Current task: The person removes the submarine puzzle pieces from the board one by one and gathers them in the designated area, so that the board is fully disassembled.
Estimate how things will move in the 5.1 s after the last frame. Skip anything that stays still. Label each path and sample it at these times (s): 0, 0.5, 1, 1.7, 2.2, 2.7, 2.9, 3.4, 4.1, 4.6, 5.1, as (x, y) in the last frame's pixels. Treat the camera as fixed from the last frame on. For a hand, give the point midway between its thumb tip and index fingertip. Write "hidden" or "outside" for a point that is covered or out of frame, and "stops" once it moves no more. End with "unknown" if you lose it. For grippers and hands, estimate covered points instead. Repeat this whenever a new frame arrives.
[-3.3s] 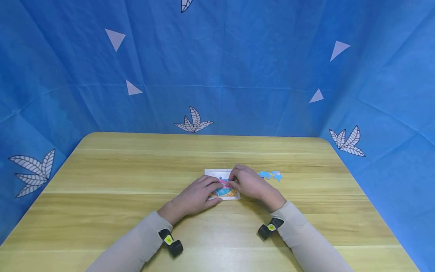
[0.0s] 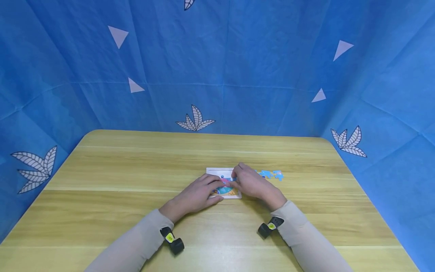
blue and pink edge puzzle piece: (232, 181) (234, 180) (233, 181) (247, 179) (259, 178) (275, 179) (280, 179) (284, 185) stops
right hand: (232, 180) (233, 180) (235, 176) (250, 173) (263, 173) (279, 173) (284, 173) (288, 177) (286, 181) (283, 177) (258, 176)

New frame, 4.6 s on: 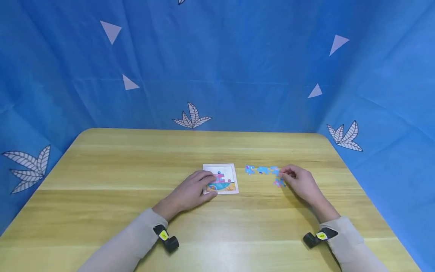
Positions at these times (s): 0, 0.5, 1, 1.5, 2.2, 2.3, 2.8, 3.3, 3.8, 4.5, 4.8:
pink center puzzle piece: (220, 178) (220, 178) (220, 178) (220, 178) (219, 178) (219, 178) (218, 176) (222, 174) (231, 174) (247, 176) (254, 177)
right hand: (280, 173) (255, 172) (231, 172) (220, 172) (220, 173) (220, 173) (220, 172) (223, 167) (232, 166) (247, 168) (254, 168)

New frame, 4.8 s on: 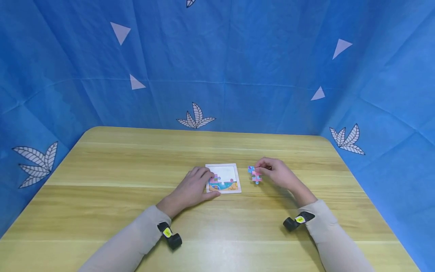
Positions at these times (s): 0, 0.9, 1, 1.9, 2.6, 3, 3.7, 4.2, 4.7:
pink center puzzle piece: (256, 177) (267, 179) stops
left hand: (219, 184) (219, 183) (219, 183) (219, 183) (219, 183) (217, 179) (215, 179) (214, 178) (213, 176)
right hand: (256, 168) (266, 173) (266, 173) (266, 175) (261, 174) (247, 175) (223, 174) (216, 176) (216, 176)

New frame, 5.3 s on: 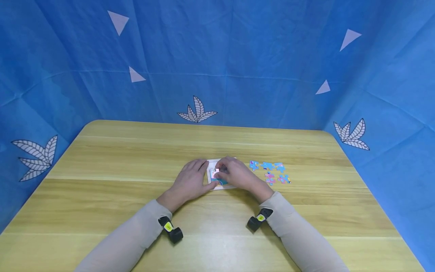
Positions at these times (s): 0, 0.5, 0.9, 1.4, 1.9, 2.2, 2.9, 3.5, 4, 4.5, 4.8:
pink submarine tail puzzle piece: (215, 173) (215, 174) (218, 172) (228, 172) (240, 171) (246, 172) (257, 175) (258, 177) stops
right hand: (217, 171) (218, 170) (221, 167) (230, 166) (242, 165) (248, 166) (259, 170) (259, 172) (258, 172) (249, 174) (243, 175)

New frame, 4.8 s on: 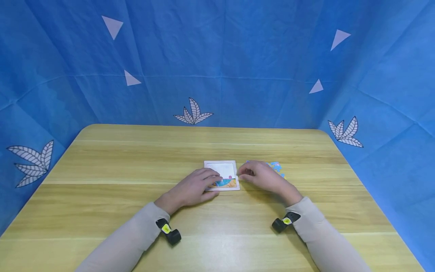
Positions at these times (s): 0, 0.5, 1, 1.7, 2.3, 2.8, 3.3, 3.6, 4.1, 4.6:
orange and teal corner puzzle piece: (231, 182) (231, 182) (231, 182) (230, 182) (230, 182) (233, 181) (248, 182) (257, 183) (272, 185) (283, 187)
right hand: (240, 175) (232, 178) (230, 178) (230, 178) (232, 177) (233, 175) (247, 175) (255, 176) (271, 178) (281, 181)

